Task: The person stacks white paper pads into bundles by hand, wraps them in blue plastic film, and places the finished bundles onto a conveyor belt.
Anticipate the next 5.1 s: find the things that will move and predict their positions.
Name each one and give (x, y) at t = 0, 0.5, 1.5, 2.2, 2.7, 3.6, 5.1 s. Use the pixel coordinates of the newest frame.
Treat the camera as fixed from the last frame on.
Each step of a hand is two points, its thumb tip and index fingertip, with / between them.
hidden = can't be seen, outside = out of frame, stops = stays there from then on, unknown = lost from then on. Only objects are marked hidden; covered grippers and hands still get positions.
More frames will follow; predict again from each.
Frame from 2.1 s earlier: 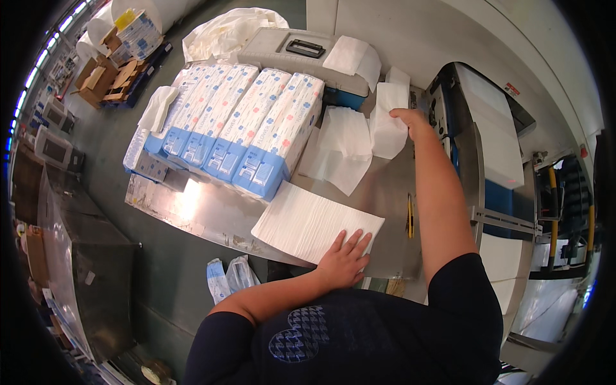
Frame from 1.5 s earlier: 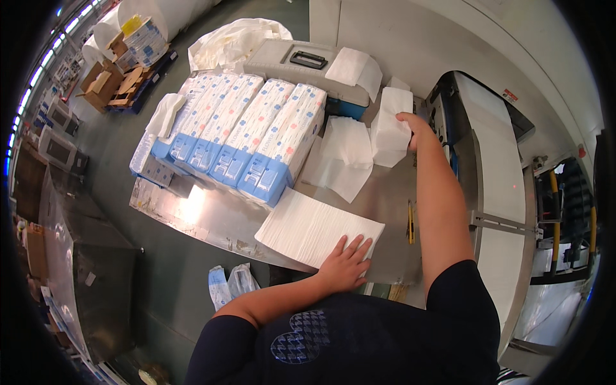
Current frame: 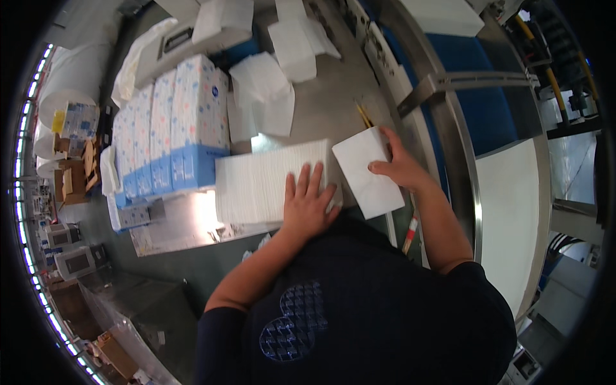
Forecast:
long white paper stack: (275, 183) (275, 183) (282, 179) (276, 195) (281, 191) (301, 180) (479, 216)
small white paper stack: (368, 173) (354, 172) (347, 168) (359, 163) (365, 158) (370, 168) (517, 188)
left hand: (337, 209)/(334, 187) (343, 213)/(336, 177) (240, 189)/(240, 183) (212, 214)/(208, 197) (219, 194)/(226, 190) (248, 182)/(247, 183) (486, 209)/(489, 204)
right hand: (373, 165)/(382, 127) (345, 166)/(369, 126) (341, 166)/(354, 150) (348, 179)/(378, 138) (355, 157)/(386, 118) (364, 162)/(366, 157) (517, 189)/(522, 183)

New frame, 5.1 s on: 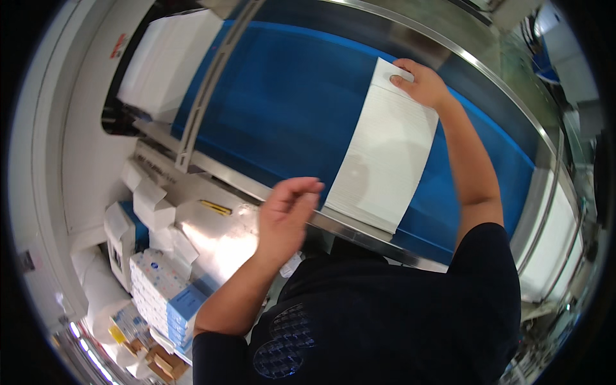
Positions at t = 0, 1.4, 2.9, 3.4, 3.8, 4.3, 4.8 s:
long white paper stack: (382, 156) (493, 209) hidden hidden hidden hidden hidden
left hand: (312, 200)/(317, 187) (202, 204)/(209, 198) (198, 296)/(200, 292) (219, 320)/(219, 317) (206, 330)/(208, 328) (192, 344)/(178, 344) (196, 336)/(188, 333)
right hand: (393, 82)/(399, 64) (508, 168)/(526, 151) (234, 275)/(222, 262) (174, 289)/(171, 294) (171, 278)/(168, 284) (206, 308)/(192, 309) (174, 289)/(175, 290)

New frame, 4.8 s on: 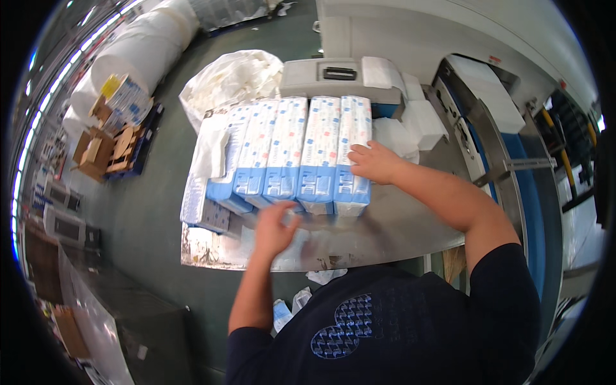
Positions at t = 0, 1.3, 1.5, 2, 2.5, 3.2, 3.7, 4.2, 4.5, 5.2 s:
blue patterned plastic wrapper: (353, 154) (407, 240) (412, 245) (411, 255) (401, 234) (404, 233) (394, 237) (394, 238) (396, 234) (395, 229)
long white paper stack: hidden hidden hidden (390, 226) (385, 210) (397, 214) (393, 212) (399, 204) (401, 201) (370, 198)
left hand: (296, 218)/(291, 204) (377, 249)/(379, 238) (381, 244)/(379, 238) (393, 257)/(372, 262) (386, 242)/(370, 244) (456, 238)/(455, 234) (341, 251)/(343, 246) (329, 212)/(333, 207) (338, 212)/(344, 204) (329, 250)/(335, 255)
right hand: (369, 170)/(361, 170) (393, 229)/(383, 220) (374, 227)/(360, 217) (365, 185)/(362, 189) (384, 177)/(378, 163) (452, 195)/(444, 196) (442, 216)/(443, 207) (455, 216)/(455, 213) (448, 210)/(446, 210) (422, 168)/(416, 169)

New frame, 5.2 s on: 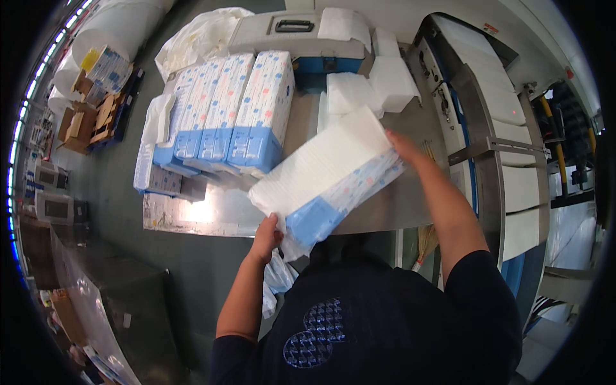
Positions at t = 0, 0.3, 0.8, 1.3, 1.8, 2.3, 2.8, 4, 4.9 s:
blue patterned plastic wrapper: (342, 200) (346, 210) (288, 260) (272, 294) (239, 245) (239, 245) (239, 245) (239, 245) hidden
long white paper stack: (321, 162) (326, 159) (335, 173) (328, 174) (312, 179) (312, 180) (311, 183) (326, 179) (361, 195)
crumpled white paper sheets: hidden hidden hidden hidden (261, 200) (254, 198) (180, 215) stops
left hand: (272, 216)/(281, 222) (288, 211)/(291, 210) (291, 203)/(289, 205) (292, 205)/(295, 212) (266, 210)/(271, 207) (268, 204)/(269, 199) (210, 212)/(235, 206) (280, 202)/(272, 187) (272, 169)/(268, 175)
right hand: (385, 132)/(380, 132) (393, 162)/(417, 143) (295, 288)/(291, 283) (277, 291)/(279, 281) (308, 230)/(297, 220) (309, 230)/(295, 220) (308, 230)/(298, 220) (379, 153)/(388, 141) (431, 189)/(420, 192)

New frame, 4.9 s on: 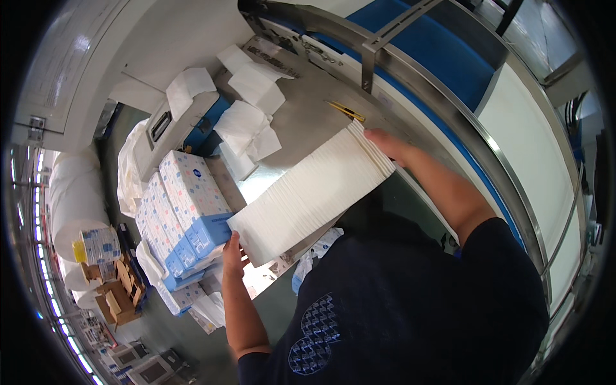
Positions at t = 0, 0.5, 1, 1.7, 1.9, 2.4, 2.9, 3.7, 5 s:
long white paper stack: (311, 194) (291, 200) (329, 107) (476, 96) (474, 118) (511, 140) (523, 179) hidden hidden
blue patterned plastic wrapper: (195, 199) (195, 199) (195, 199) (195, 199) (195, 199) (195, 199) (195, 199) (182, 201) (244, 256)
left hand: (237, 233)/(242, 236) (244, 227)/(238, 228) (228, 188)/(218, 171) (474, 107)/(462, 116) (512, 148)/(511, 163) (448, 154)/(446, 158) (383, 164)/(384, 165) (206, 204)/(201, 205) (257, 270)/(257, 278)
right hand: (362, 136)/(360, 143) (326, 197)/(339, 157) (404, 102)/(404, 51) (489, 65)/(483, 61) (490, 75)/(486, 72) (503, 156)/(513, 128) (533, 147)/(544, 137) (318, 217)/(303, 208) (213, 209)/(216, 214)

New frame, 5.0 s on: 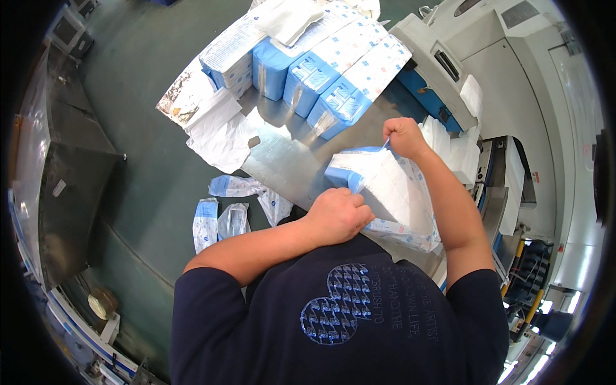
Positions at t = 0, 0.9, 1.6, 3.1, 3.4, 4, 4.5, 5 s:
blue patterned plastic wrapper: (377, 197) (366, 187) (374, 197) (360, 218) (372, 213) (266, 288) (236, 225) (236, 225)
long white paper stack: (390, 191) (386, 168) (383, 169) (361, 171) (378, 164) (386, 171) stops
left hand: (370, 219)/(358, 219) (416, 232)/(412, 212) (412, 227)/(411, 219) (292, 177)/(292, 186) (322, 181)/(323, 186) (338, 179)/(325, 175) (326, 178)/(322, 182) (316, 167)/(317, 158)
right hand: (391, 135)/(384, 137) (435, 214)/(441, 204) (420, 196)/(414, 192) (412, 174)/(404, 186) (439, 175)/(423, 176) (299, 285)/(284, 290) (331, 204)/(330, 190) (341, 201)/(335, 177)

